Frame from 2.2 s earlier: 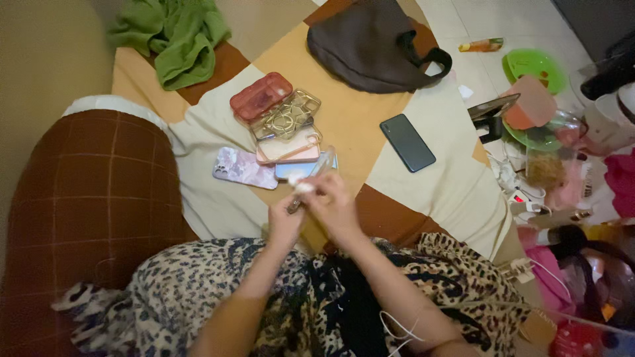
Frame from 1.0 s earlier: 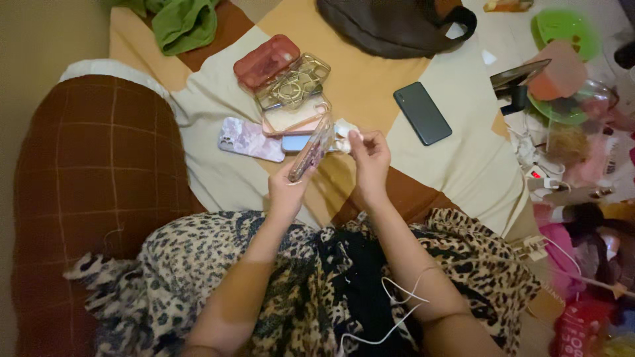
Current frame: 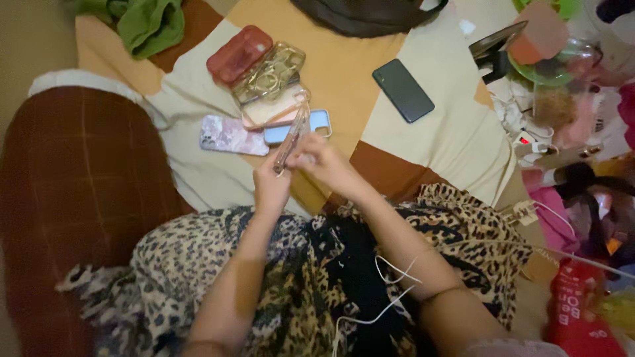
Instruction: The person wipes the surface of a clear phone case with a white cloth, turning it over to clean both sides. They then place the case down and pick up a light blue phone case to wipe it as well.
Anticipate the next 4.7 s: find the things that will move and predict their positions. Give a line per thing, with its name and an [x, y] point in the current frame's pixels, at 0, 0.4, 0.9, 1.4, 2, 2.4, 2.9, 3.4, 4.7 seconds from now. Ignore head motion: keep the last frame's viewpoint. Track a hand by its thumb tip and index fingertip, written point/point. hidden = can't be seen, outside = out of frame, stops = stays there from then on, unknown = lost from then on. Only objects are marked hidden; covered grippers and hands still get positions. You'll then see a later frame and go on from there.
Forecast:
small white cloth: hidden hidden [305, 162] hidden hidden hidden [292, 162] [315, 132] [281, 176]
left hand: [286, 165]/[287, 145] [288, 166]/[287, 143] [285, 163]/[283, 145] [299, 156]/[292, 141] [256, 143]/[276, 143] [254, 149]/[277, 151] [280, 152]/[281, 141] [256, 148]/[278, 139] [255, 152]/[284, 143]
right hand: [290, 164]/[292, 161] [283, 184]/[290, 173] [284, 165]/[288, 165] [603, 84]/[619, 75] [355, 113]/[343, 93] [298, 158]/[306, 109] [288, 163]/[290, 125] [317, 139]/[315, 109] [293, 173]/[279, 157]

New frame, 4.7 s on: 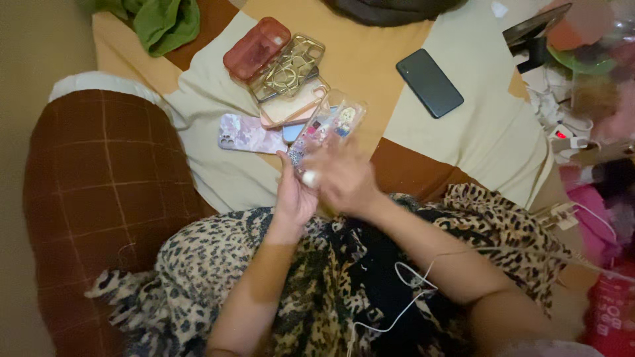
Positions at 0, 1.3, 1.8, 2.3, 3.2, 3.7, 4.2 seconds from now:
clear phone case with colorful print: [326, 131] [348, 163] [338, 131] [316, 165] [335, 173] [325, 169] [299, 159]
small white cloth: [310, 178] [369, 115] hidden hidden [329, 135] [320, 144] [315, 187]
left hand: [282, 153]/[310, 142] [338, 179]/[335, 158] [302, 153]/[303, 145] [297, 151]/[327, 148] [317, 160]/[342, 160] [316, 158]/[337, 152] [297, 158]/[287, 133]
right hand: [321, 175]/[307, 158] [374, 114]/[365, 119] [386, 105]/[378, 132] [322, 161]/[325, 158] [335, 144]/[338, 137] [326, 155]/[328, 150] [316, 190]/[319, 184]

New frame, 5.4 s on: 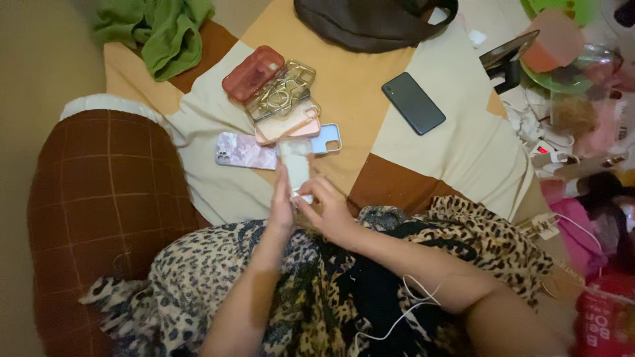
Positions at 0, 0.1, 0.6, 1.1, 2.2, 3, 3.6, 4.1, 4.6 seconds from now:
clear phone case with colorful print: [297, 178] [294, 179] [288, 176] [295, 176] [293, 177] [296, 181] [322, 190] [315, 189] [296, 182]
small white cloth: [303, 199] [301, 199] [300, 198] [297, 220] [297, 192] [308, 187] [331, 159] [314, 159] [293, 196]
left hand: [281, 170]/[297, 159] [278, 170]/[288, 156] [272, 164]/[280, 146] [275, 169]/[288, 148] [274, 167]/[285, 150] [285, 170]/[291, 152] [307, 181]/[316, 170] [302, 177]/[325, 177] [274, 166]/[300, 162]
right hand: [298, 201]/[304, 194] [298, 201]/[301, 195] [299, 194]/[302, 189] [295, 221]/[300, 218] [300, 201]/[301, 189] [306, 190]/[308, 180] [328, 161]/[336, 155] [321, 170]/[326, 161] [303, 200]/[302, 193]

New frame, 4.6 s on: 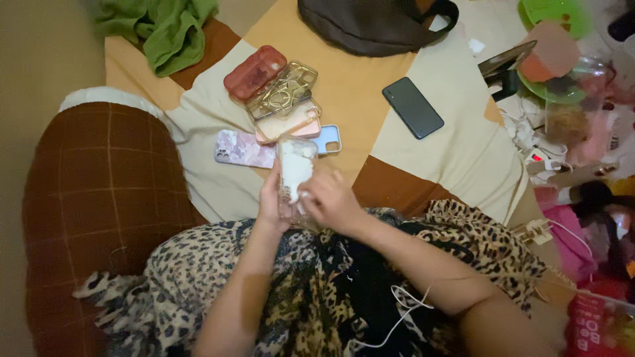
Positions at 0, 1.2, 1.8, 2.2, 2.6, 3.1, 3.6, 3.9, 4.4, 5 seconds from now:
clear phone case with colorful print: [297, 180] [310, 187] [312, 187] [309, 184] [321, 192] [315, 191] [302, 181] [318, 192] [317, 189] [320, 196]
small white cloth: [295, 194] [304, 172] [304, 174] [302, 185] [320, 153] [313, 161] [296, 196] [317, 155] [323, 160] [321, 159]
left hand: [276, 163]/[302, 161] [292, 167]/[316, 172] [294, 173]/[316, 177] [290, 169]/[315, 173] [306, 178]/[329, 184] [304, 176]/[325, 181] [284, 168]/[308, 171] [304, 177]/[324, 178] [302, 175]/[321, 176] [306, 178]/[324, 184]
right hand: [304, 198]/[304, 191] [307, 189]/[310, 178] [313, 185]/[308, 174] [308, 188]/[306, 181] [326, 160]/[327, 154] [319, 170]/[318, 165] [302, 199]/[300, 192] [324, 164]/[325, 156] stops

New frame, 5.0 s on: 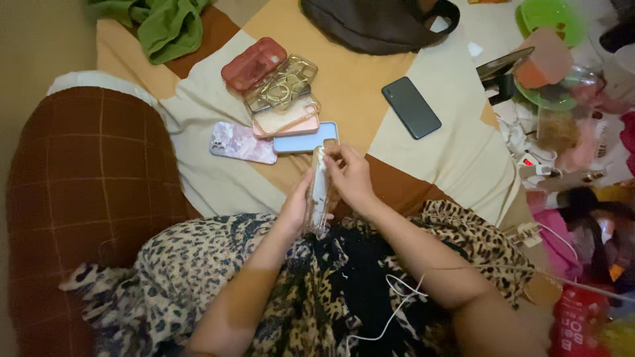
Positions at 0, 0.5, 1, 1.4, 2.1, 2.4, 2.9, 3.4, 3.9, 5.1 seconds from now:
clear phone case with colorful print: [319, 191] [320, 190] [301, 181] [305, 183] [281, 173] [316, 186] [289, 170] [302, 173] [322, 185] [317, 184]
small white cloth: [322, 154] [322, 155] [301, 187] [302, 192] [286, 204] [316, 151] [293, 212] [289, 217] [323, 159] [319, 156]
left hand: [306, 173]/[324, 179] [306, 174]/[319, 173] [289, 163]/[310, 162] [288, 166]/[310, 171] [265, 161]/[290, 160] [300, 170]/[322, 172] [266, 159]/[291, 150] [277, 159]/[306, 157] [308, 170]/[331, 169] [301, 169]/[321, 169]
right hand: [326, 158]/[328, 153] [328, 159]/[330, 153] [306, 184]/[304, 178] [305, 187]/[304, 181] [295, 206]/[295, 200] [323, 160]/[324, 155] [296, 211]/[296, 207] [294, 217]/[295, 211] [329, 159]/[331, 153] [322, 169]/[324, 162]

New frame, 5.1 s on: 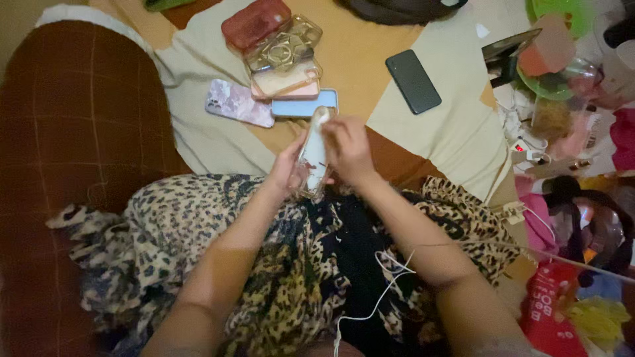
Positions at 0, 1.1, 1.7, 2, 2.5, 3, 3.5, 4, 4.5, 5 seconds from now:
clear phone case with colorful print: [316, 152] [330, 116] [324, 125] [326, 129] [330, 138] [332, 129] [329, 132] [352, 137] [365, 136] [305, 110]
small white cloth: [322, 120] [387, 104] [332, 111] [335, 102] [348, 105] [360, 89] [342, 113] [353, 105] [327, 128] [346, 123]
left hand: [301, 134]/[322, 136] [298, 127]/[289, 107] [315, 158]/[305, 123] [318, 161]/[307, 125] [322, 156]/[315, 145] [309, 153]/[324, 135] [313, 152]/[325, 140] [327, 167]/[350, 151] [342, 168]/[356, 155] [280, 123]/[287, 107]
right hand: [324, 134]/[327, 127] [382, 106]/[384, 100] [335, 129]/[333, 115] [339, 124]/[336, 114] [353, 113]/[351, 102] [361, 102]/[362, 97] [346, 106]/[348, 90] [371, 97]/[373, 102] [343, 121]/[323, 128] [347, 119]/[343, 114]

